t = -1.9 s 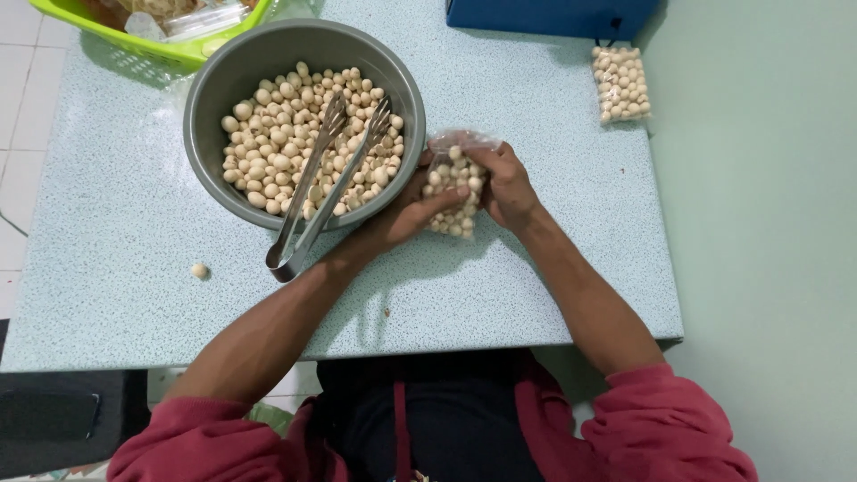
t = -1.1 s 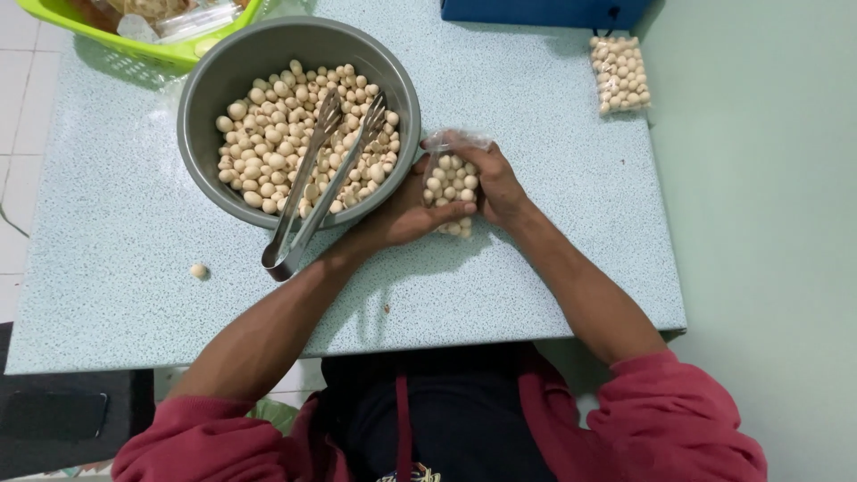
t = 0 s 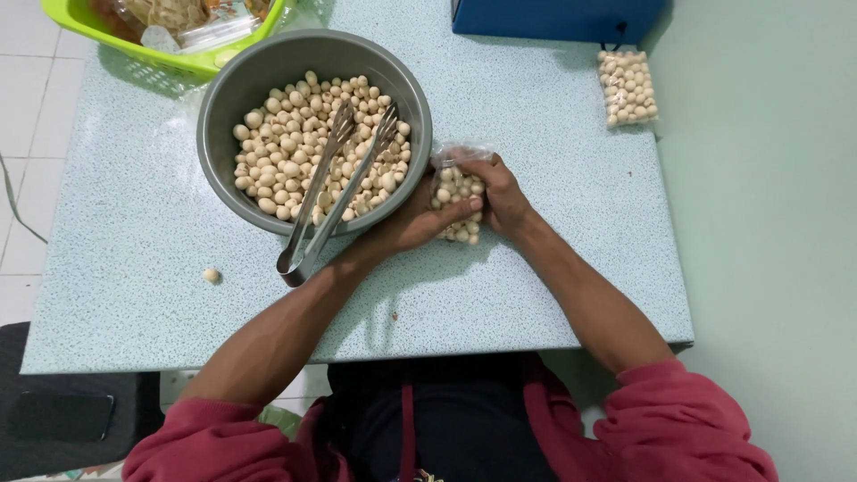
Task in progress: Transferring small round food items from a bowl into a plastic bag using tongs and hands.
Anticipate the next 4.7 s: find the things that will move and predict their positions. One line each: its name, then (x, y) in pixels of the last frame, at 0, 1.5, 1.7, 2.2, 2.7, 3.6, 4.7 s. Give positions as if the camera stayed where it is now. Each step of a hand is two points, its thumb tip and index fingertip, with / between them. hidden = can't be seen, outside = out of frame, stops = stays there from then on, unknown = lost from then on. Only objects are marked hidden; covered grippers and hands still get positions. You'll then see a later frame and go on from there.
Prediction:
left hand: (471, 205)/(466, 171) (475, 195)/(473, 171) (477, 212)/(473, 179) (479, 214)/(477, 179) (487, 220)/(486, 183) (471, 196)/(473, 182) (482, 213)/(483, 189)

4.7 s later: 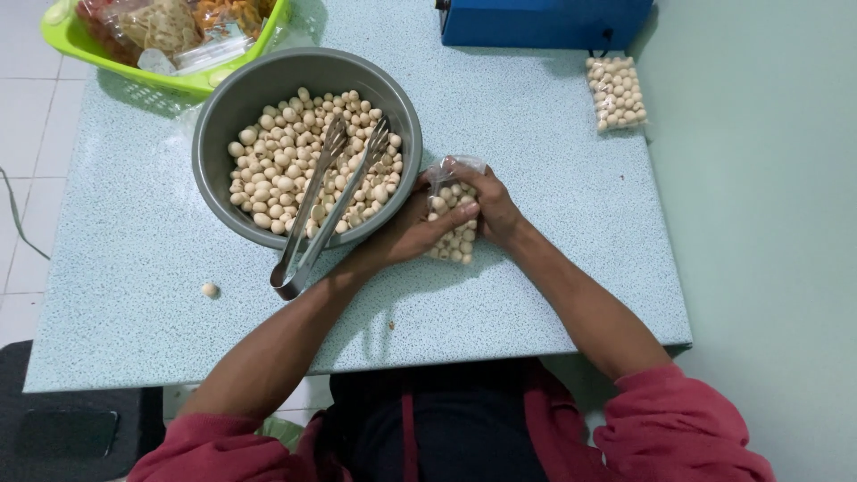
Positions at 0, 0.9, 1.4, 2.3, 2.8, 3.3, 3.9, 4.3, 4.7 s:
clear plastic bag of round snacks: (454, 212) (461, 187) (460, 184) (469, 183) (466, 188) (455, 181) (459, 190) (470, 183) (460, 169)
left hand: (475, 219)/(475, 195) (481, 210)/(476, 202) (473, 212)/(466, 217) (474, 229)/(475, 206) (473, 201)/(472, 199) (473, 205)/(460, 181) (471, 207)/(462, 198) (469, 216)/(469, 211) (466, 209)/(461, 179)
right hand: (448, 169)/(437, 175) (471, 152)/(430, 156) (453, 168)/(428, 160) (477, 145)/(445, 144) (473, 149)/(440, 145) (454, 166)/(437, 163) (451, 173)/(438, 164) (472, 151)/(449, 143) (460, 177)/(446, 138)

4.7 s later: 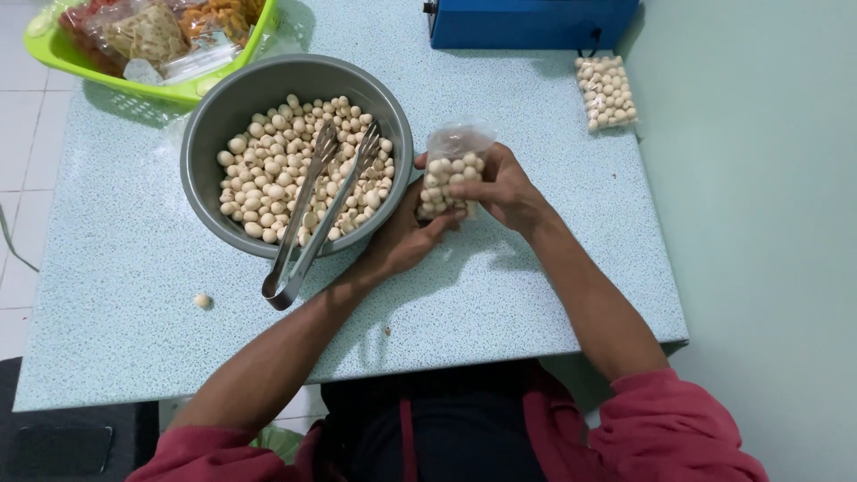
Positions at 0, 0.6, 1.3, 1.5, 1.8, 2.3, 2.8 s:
clear plastic bag of round snacks: (453, 175) (497, 172) (482, 232) (487, 229) (486, 231) (477, 239) (480, 225)
left hand: (459, 215)/(454, 185) (478, 225)/(455, 193) (452, 227)/(477, 214) (448, 222)/(457, 212) (470, 238)/(471, 213) (458, 222)/(476, 205) (472, 229)/(466, 203)
right hand: (452, 184)/(437, 145) (477, 195)/(462, 170) (485, 258)/(461, 243) (497, 247)/(472, 233) (490, 249)/(465, 236) (476, 264)/(456, 252) (484, 252)/(468, 244)

